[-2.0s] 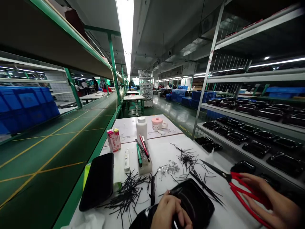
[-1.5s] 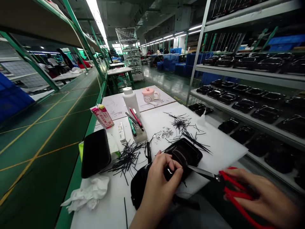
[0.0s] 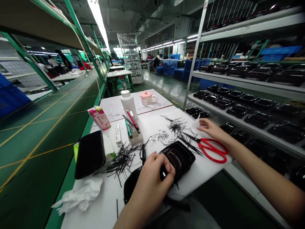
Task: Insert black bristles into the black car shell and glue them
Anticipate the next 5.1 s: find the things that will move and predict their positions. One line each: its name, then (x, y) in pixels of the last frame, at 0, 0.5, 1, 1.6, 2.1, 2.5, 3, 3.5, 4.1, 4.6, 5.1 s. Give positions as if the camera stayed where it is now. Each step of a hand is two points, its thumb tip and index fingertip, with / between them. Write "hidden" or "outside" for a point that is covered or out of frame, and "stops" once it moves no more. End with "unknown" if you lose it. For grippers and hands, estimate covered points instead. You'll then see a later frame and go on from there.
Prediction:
white glue squeeze bottle: (196, 124) (186, 186) (170, 197) (178, 196) (184, 194) (195, 189) (200, 125) (200, 128) stops
black car shell: (162, 169) (164, 180) (159, 186) (160, 187) (160, 187) (161, 185) (161, 179) (163, 178) (162, 180) (162, 181) (163, 178)
black tweezers: hidden hidden hidden hidden hidden hidden hidden (187, 140) (205, 163) (208, 164) (207, 187)
left hand: (170, 170)/(166, 175) (175, 170)/(167, 166) (174, 169)/(168, 168) (176, 170)/(170, 169) (175, 170)/(169, 169) (175, 171)/(168, 168) (174, 169)/(166, 168) (173, 172)/(166, 168) (175, 173)/(167, 169) (175, 173)/(167, 169) (165, 162)/(165, 159)
right hand: (197, 121)/(197, 121) (209, 175)/(207, 176) (190, 185)/(185, 187) (190, 184)/(187, 186) (190, 183)/(187, 186) (206, 180)/(199, 183) (194, 125)/(196, 125) (195, 149)/(194, 146) (191, 166)/(193, 165) (190, 167)/(192, 166) (190, 187)/(190, 191)

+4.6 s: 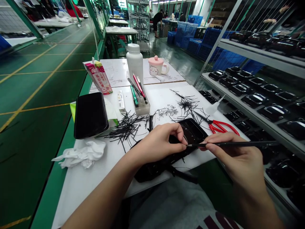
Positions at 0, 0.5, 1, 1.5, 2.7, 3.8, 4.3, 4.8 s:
black tweezers: (231, 144) (221, 165) (215, 169) (214, 168) (212, 156) (210, 152) (244, 150) hidden
left hand: (186, 148)/(179, 143) (175, 136)/(177, 133) (173, 133)/(176, 130) (172, 133)/(177, 131) (173, 133)/(177, 132) (173, 134)/(179, 133) (173, 133)/(178, 132) (169, 130)/(170, 127)
right hand: (204, 144)/(208, 144) (198, 163)/(200, 166) (192, 164)/(192, 166) (191, 163)/(192, 164) (189, 154)/(191, 158) (187, 154)/(189, 157) (220, 142)/(224, 147) (181, 108)/(190, 114)

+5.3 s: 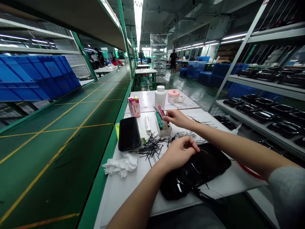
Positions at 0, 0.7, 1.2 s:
thin metal needle tool: (167, 120) (230, 152) (224, 175)
right hand: (161, 116)/(165, 118) (247, 136)/(249, 148) (235, 167)/(237, 178)

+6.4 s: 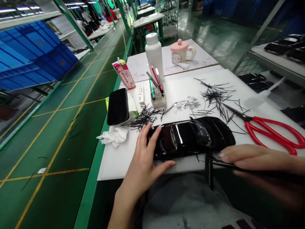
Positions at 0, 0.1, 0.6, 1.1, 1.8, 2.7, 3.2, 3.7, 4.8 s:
black car shell: (190, 137) (187, 136) (188, 136) (185, 140) (184, 140) (180, 140) (183, 140) stops
black tweezers: hidden (258, 167) (247, 171) (236, 167) (221, 162) (229, 159) (235, 185) (236, 175) (235, 168)
left hand: (170, 159)/(161, 128) (168, 157)/(159, 125) (170, 157)/(163, 121) (162, 159)/(163, 120) (158, 156)/(154, 125) (158, 156)/(154, 128) stops

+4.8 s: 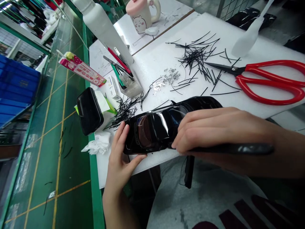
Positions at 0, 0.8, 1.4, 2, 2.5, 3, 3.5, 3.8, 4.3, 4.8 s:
black tweezers: (222, 149) (201, 136) hidden (197, 92) stops
thin black bristle: hidden hidden (166, 168) (144, 173) (142, 175) (144, 175) (142, 176) hidden hidden hidden
left hand: (146, 152)/(128, 125) (136, 153)/(120, 130) (150, 148)/(150, 159) (144, 152)/(137, 170) (143, 154)/(136, 172) (144, 154)/(139, 170) (143, 155)/(136, 170) (139, 163)/(122, 183) (153, 154)/(136, 174) (153, 157)/(137, 182)
right hand: (188, 145)/(182, 160) (178, 161)/(177, 154) (256, 64)/(241, 76) (175, 70)/(177, 69) (164, 74)/(166, 70) (165, 73)/(166, 70) (161, 72)/(165, 70) (146, 88)/(159, 91) (148, 160)/(162, 156) (148, 163)/(164, 158)

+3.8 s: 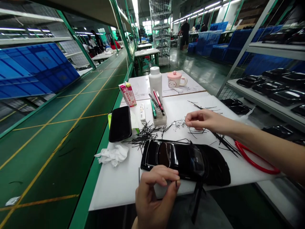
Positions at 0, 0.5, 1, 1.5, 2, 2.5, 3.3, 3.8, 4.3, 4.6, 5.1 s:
black car shell: (185, 162) (185, 162) (185, 162) (185, 162) (185, 162) (185, 162) (180, 154) (181, 155) (181, 155) stops
left hand: (172, 178)/(164, 187) (186, 173)/(181, 181) (187, 175)/(180, 188) (187, 174)/(179, 189) unknown
right hand: (183, 125)/(186, 129) (197, 170)/(198, 174) (196, 172)/(198, 177) (196, 173)/(194, 172) unknown

